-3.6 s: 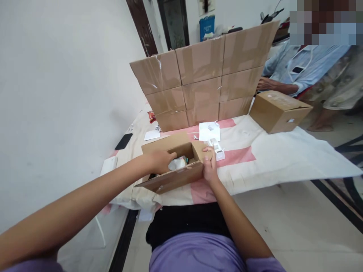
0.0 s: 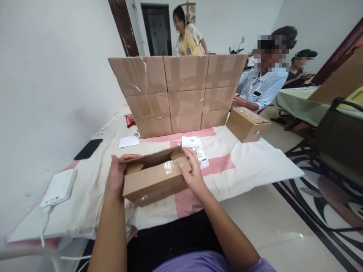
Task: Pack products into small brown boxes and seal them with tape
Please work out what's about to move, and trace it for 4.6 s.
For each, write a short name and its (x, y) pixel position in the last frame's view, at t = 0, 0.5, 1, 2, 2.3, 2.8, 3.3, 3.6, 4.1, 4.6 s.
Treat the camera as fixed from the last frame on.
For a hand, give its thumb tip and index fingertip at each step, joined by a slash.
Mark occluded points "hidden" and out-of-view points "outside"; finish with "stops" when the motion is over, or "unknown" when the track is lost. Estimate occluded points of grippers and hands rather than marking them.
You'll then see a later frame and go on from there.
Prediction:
small brown cardboard box: (156, 178) (161, 171) (157, 155) (150, 156) stops
left hand: (117, 152)/(136, 157) (167, 185)/(163, 162) (157, 159)/(157, 147) (205, 167)/(199, 143) stops
right hand: (182, 165)/(181, 151) (190, 161)/(192, 150) (206, 149)/(204, 157) (202, 153)/(200, 157) (205, 161)/(202, 165) (204, 163)/(206, 171) (204, 164)/(204, 168) (204, 165)/(207, 170) (203, 162)/(203, 168) (202, 160)/(201, 165)

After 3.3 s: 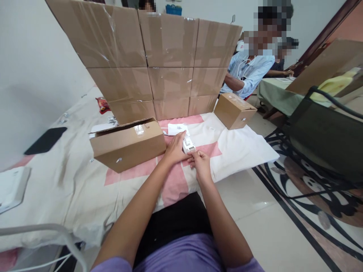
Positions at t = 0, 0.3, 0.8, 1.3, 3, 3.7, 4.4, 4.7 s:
left hand: (190, 153)/(186, 131) (190, 154)/(186, 131) (190, 154)/(187, 132) (190, 154)/(186, 132) (190, 158)/(193, 149) (196, 161)/(207, 147) (227, 161)/(225, 164) (236, 167)/(226, 167)

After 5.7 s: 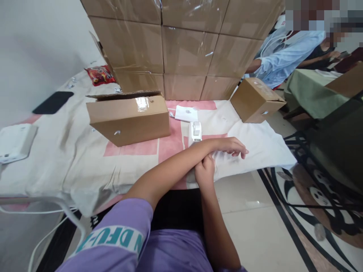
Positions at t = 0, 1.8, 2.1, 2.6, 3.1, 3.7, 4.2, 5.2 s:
strip of clear tape: hidden (182, 97) (153, 90) (146, 87) (141, 86) (136, 85) (134, 84) (121, 86)
left hand: (250, 154)/(242, 159) (175, 118)/(171, 120) (144, 85)/(145, 81) (135, 72)/(136, 81) (95, 37)/(94, 43) (130, 74)/(131, 75) (128, 71)/(126, 75) (111, 70)/(107, 81)
right hand: (198, 157)/(196, 147) (176, 99)/(171, 101) (153, 97)/(147, 92) (150, 97)/(145, 97) (156, 95)/(150, 97) (140, 91)/(135, 93) (138, 88)/(136, 93) (132, 94)/(136, 89)

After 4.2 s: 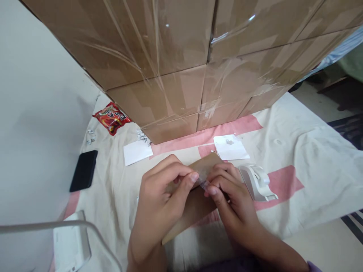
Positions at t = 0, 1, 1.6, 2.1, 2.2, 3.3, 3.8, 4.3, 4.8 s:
small brown cardboard box: (187, 200) (174, 178) (175, 178) (184, 174) (184, 173) (189, 171) stops
strip of clear tape: (202, 184) (174, 176) (173, 171) (199, 171) (200, 171) (200, 174) (200, 174) (200, 174) (204, 173)
left hand: (194, 174)/(196, 185) (166, 174)/(165, 191) (158, 165)/(157, 179) (196, 177)/(196, 181) (197, 181)/(199, 181) (216, 200)/(201, 198) (198, 179)/(193, 173) (208, 192)/(200, 188) (206, 180)/(206, 179)
right hand: (209, 187)/(209, 198) (187, 175)/(183, 159) (196, 175)/(186, 167) (215, 177)/(202, 170) (216, 178)/(203, 170) (217, 179)/(205, 170) (215, 181)/(206, 169) stops

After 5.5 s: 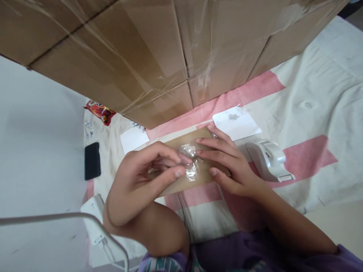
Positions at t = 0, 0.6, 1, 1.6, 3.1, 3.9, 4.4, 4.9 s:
left hand: (189, 171)/(183, 170) (180, 156)/(170, 158) (197, 167)/(184, 163) (196, 162)/(185, 162) (179, 138)/(183, 141) (136, 154)/(141, 146) (134, 131)/(130, 126) (129, 129)/(128, 127)
right hand: (209, 170)/(196, 156) (208, 170)/(196, 157) (208, 171)/(196, 156) (209, 179)/(196, 170) (205, 181)/(194, 173) (209, 176)/(200, 170) (210, 174)/(202, 168) (210, 173)/(202, 167)

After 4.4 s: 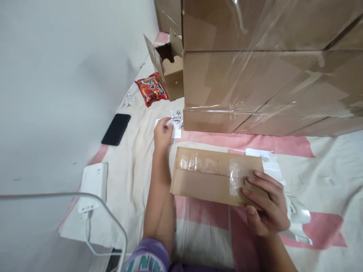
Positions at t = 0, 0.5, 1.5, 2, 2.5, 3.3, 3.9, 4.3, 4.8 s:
small brown cardboard box: (218, 176) (218, 176) (215, 178) (215, 178) (215, 178) (215, 178) (214, 178) (205, 174) (214, 180)
small printed sticker: hidden (168, 122) (169, 117) (165, 121) (150, 119) (156, 114) (213, 119) (278, 187) (258, 190)
left hand: (172, 125)/(171, 118) (170, 121)/(169, 118) (170, 123)/(168, 118) (160, 123)/(157, 121) (149, 119)/(147, 118) (157, 118)/(154, 115) (161, 120)/(159, 121) (167, 122)/(166, 122) (173, 125)/(170, 124)
right hand: (247, 201)/(244, 193) (247, 201)/(244, 192) (170, 124)/(165, 117) (173, 129)/(172, 127) (169, 118)/(169, 119) (158, 117)/(159, 114) (220, 116)/(209, 121) (284, 187)/(279, 189) (262, 190)/(259, 191)

